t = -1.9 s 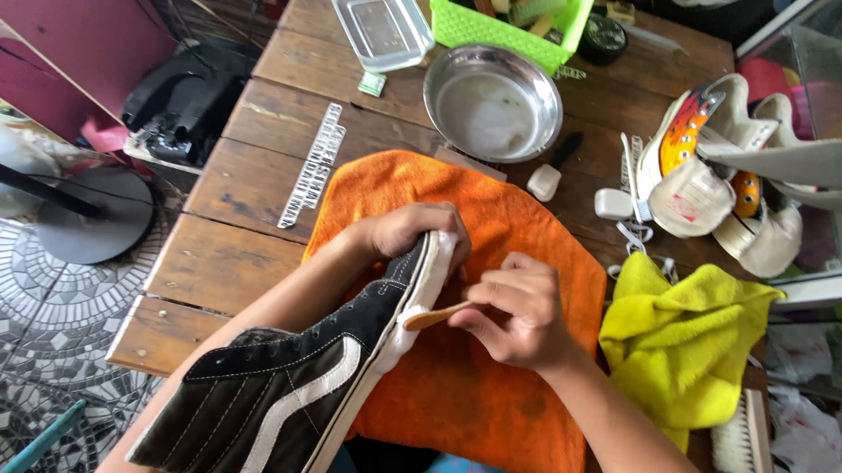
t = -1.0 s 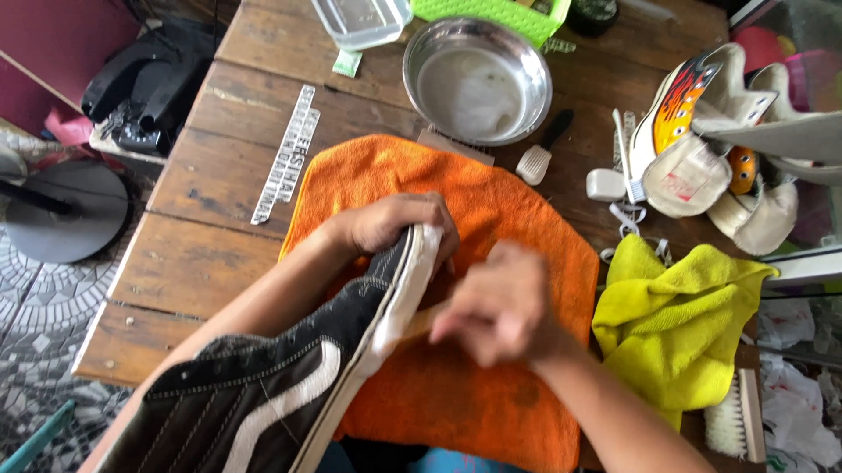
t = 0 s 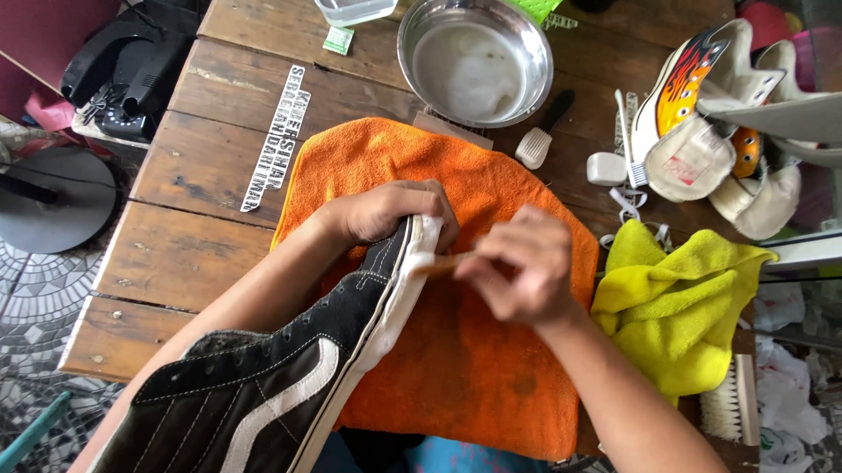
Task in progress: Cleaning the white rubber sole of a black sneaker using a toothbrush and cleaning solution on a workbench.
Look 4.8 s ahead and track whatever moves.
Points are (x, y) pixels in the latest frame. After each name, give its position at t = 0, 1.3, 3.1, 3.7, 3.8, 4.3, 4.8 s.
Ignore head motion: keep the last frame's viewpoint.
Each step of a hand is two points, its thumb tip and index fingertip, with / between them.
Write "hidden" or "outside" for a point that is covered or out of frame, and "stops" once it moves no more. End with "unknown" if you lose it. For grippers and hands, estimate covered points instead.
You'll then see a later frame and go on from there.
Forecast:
black high-top sneaker with white stripe: (276, 371) (272, 357) (313, 325) (336, 310) (340, 309) (354, 297) (294, 352)
wooden toothbrush: (463, 261) (494, 270) (534, 281) stops
left hand: (444, 205)/(442, 237) (438, 210)/(419, 257) (437, 206)/(421, 258) (434, 208)/(421, 258) (433, 207)/(421, 257) (436, 211)/(420, 259) (444, 205)/(429, 254)
right hand: (455, 273)/(476, 268) (482, 283)/(485, 285) outside outside outside (824, 56)/outside (483, 288)/(491, 239)

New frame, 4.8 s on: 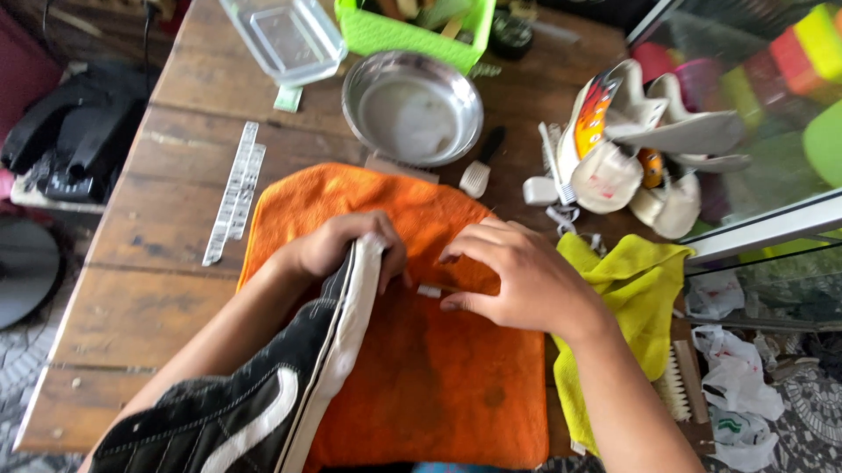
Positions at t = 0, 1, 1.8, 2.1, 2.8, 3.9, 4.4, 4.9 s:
black high-top sneaker with white stripe: (263, 392) (244, 400) (245, 404) (245, 405) (245, 402) (249, 402) stops
wooden toothbrush: (463, 294) (416, 299) (401, 304) (404, 311) (379, 369) (411, 308) (409, 296) (419, 268)
left hand: (397, 235)/(388, 281) (384, 233)/(377, 275) (390, 231)/(384, 268) (390, 235)/(380, 269) (393, 233)/(382, 272) (392, 232)/(396, 266) stops
right hand: (440, 307)/(444, 262) (422, 302)/(405, 283) (400, 315)/(379, 312) (405, 320)/(384, 320) (408, 355)/(384, 350) (411, 295)/(402, 293) (406, 290)/(397, 290) (421, 281)/(409, 277)

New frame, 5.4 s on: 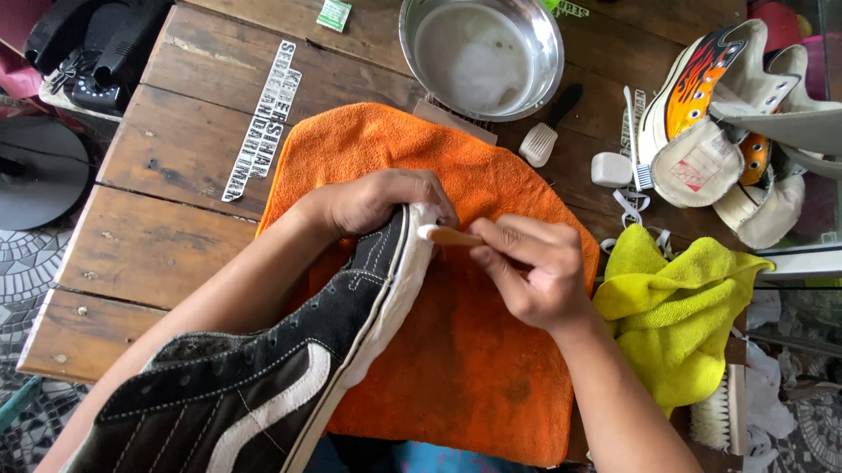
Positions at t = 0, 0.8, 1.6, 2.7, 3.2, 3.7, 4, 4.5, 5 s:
wooden toothbrush: (476, 240) (482, 244) (482, 242) (479, 241) (467, 275) (451, 318) (440, 328) (448, 311) (464, 282)
left hand: (436, 208)/(446, 224) (444, 199)/(452, 214) (436, 235)/(445, 224) (446, 214)/(449, 222) (447, 212)/(453, 221) (454, 195)/(457, 212) (452, 196)/(456, 215) (447, 199)/(455, 215) (442, 209)/(450, 222)
right hand: (473, 253)/(460, 245) (480, 259)/(462, 252) (481, 254)/(466, 247) (476, 255)/(462, 246) (473, 269)/(458, 260) (457, 301)/(446, 296) (447, 314)/(433, 309) (450, 311)/(440, 302) (466, 285)/(448, 286)

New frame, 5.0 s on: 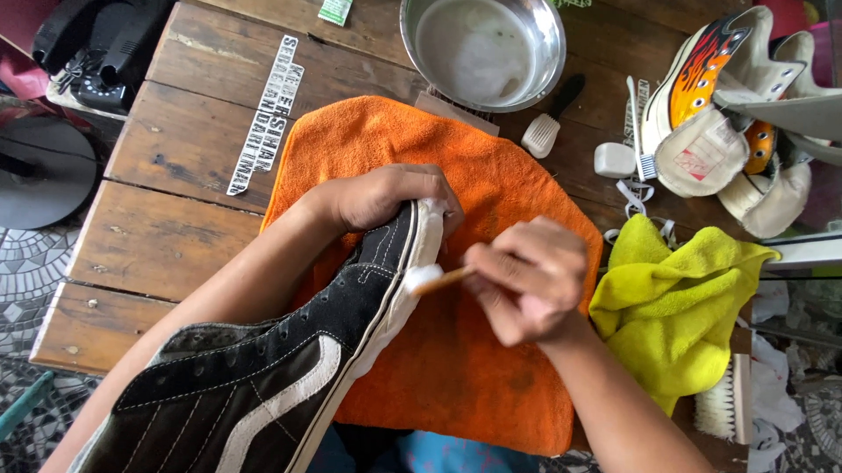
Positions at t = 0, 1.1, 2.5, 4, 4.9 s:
black high-top sneaker with white stripe: (279, 365) (277, 360) (282, 352) (364, 279) (368, 270)
wooden toothbrush: (467, 272) (467, 276) (465, 287) (547, 279) (547, 279)
left hand: (446, 201)/(454, 214) (439, 205)/(444, 226) (446, 188)/(453, 212) (456, 204)/(425, 245) (453, 192)/(442, 237)
right hand: (469, 275)/(452, 276) (456, 292)/(449, 274) (462, 304)/(461, 293) outside (713, 188)/(713, 187)

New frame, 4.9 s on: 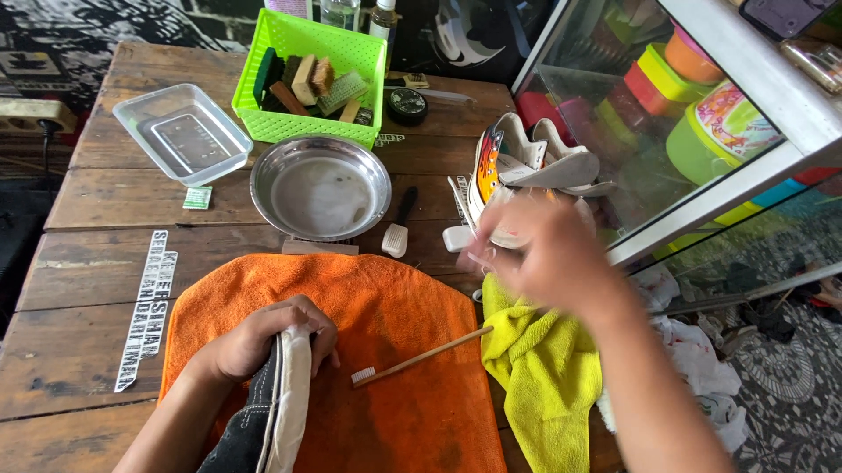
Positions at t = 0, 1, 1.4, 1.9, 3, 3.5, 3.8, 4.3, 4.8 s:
black high-top sneaker with white stripe: (261, 414) outside outside outside outside outside outside outside outside
wooden toothbrush: (424, 356) (349, 405) (350, 396) (346, 424) (352, 387) (356, 344) (357, 364) (350, 381) (352, 363)
left hand: (319, 316)/(325, 355) (325, 321)/(334, 346) (324, 313)/(337, 339) (324, 309)/(337, 330) (328, 315)/(339, 328) (318, 315)/(337, 324) (322, 320)/(338, 327) (316, 313)/(333, 323) (320, 308)/(334, 318)
right hand: (485, 253)/(486, 252) (348, 394)/(358, 401) (352, 382)/(369, 389) (338, 418)/(369, 399) (344, 378)/(366, 377) (351, 348)/(372, 362) (350, 352)/(368, 361) (344, 382)/(368, 379) (347, 371)/(363, 389)

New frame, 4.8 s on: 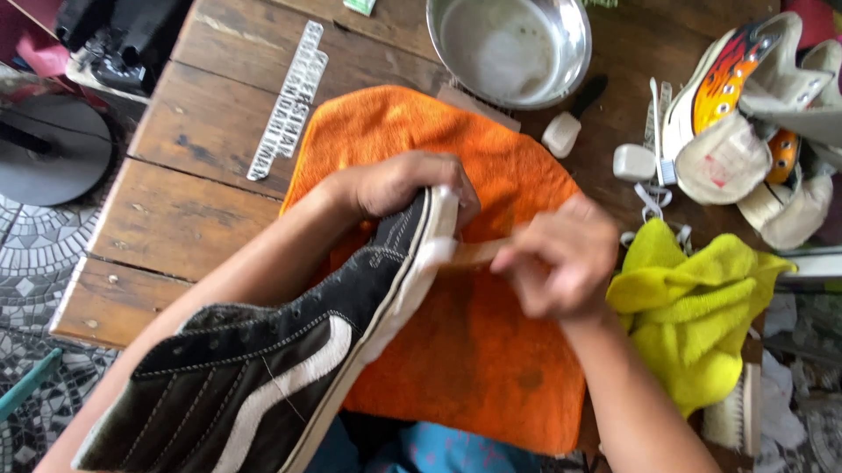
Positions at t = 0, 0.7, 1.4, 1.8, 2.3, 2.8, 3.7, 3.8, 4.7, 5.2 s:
wooden toothbrush: (492, 252) (456, 307) (470, 286) (495, 248) (502, 223) (499, 229) (496, 249) (504, 233) (476, 291) (491, 258)
left hand: (459, 179)/(464, 196) (466, 182)/(470, 195) (452, 185)/(462, 200) (459, 193)/(470, 209) (463, 187)/(473, 203) (458, 194)/(465, 200) (473, 188)/(474, 205) (467, 196)/(472, 209) (463, 182)/(472, 202) (470, 184)/(477, 199)
right hand: (492, 258)/(493, 283) (465, 300)/(486, 299) (478, 288)/(495, 287) (494, 249)/(515, 267) (503, 228)/(524, 258) (502, 235)/(522, 262) (499, 236)/(522, 262) (501, 235)/(527, 263) (477, 288)/(511, 295) (482, 266)/(521, 278)

